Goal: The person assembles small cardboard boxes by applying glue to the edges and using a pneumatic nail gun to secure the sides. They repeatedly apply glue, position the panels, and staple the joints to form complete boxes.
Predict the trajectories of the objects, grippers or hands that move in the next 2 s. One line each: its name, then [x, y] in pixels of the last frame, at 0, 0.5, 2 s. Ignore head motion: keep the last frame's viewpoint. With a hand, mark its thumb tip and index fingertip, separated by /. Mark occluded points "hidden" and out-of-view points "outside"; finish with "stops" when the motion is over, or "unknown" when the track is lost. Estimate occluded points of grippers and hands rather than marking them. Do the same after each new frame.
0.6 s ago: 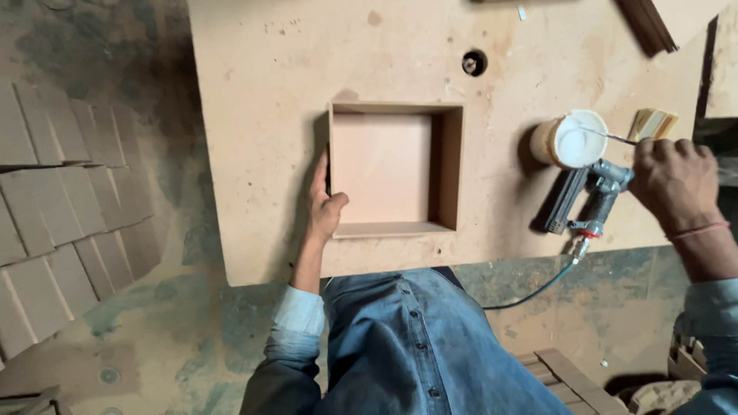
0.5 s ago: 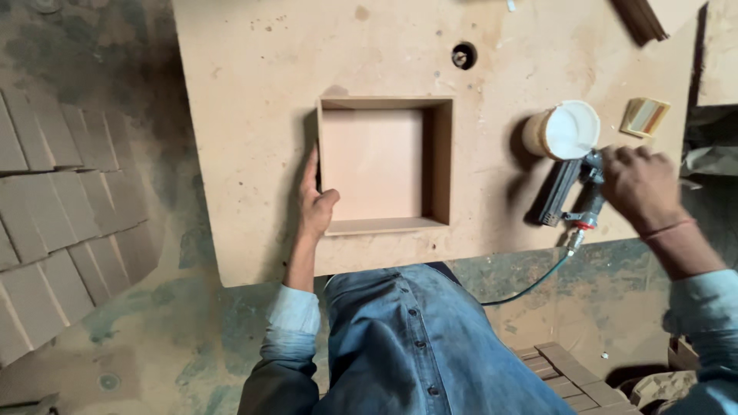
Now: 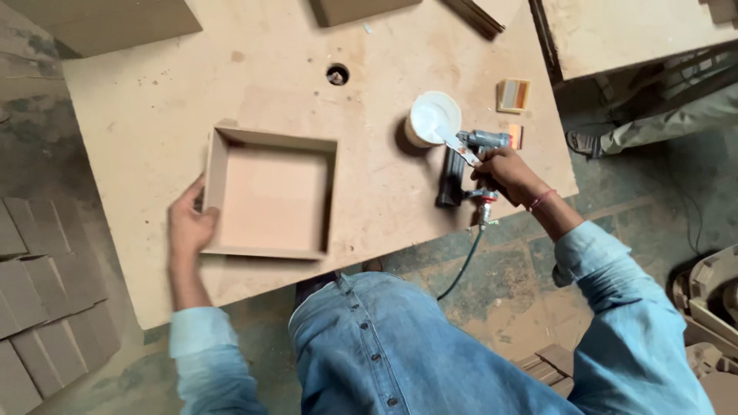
flat glue spreader: [464, 151] [407, 173] [323, 272]
left hand: [214, 205]/[207, 171] [241, 278]/[218, 264] [245, 246]/[239, 232]
right hand: [477, 166]/[475, 167] [426, 186]/[415, 171] [349, 293]/[334, 270]

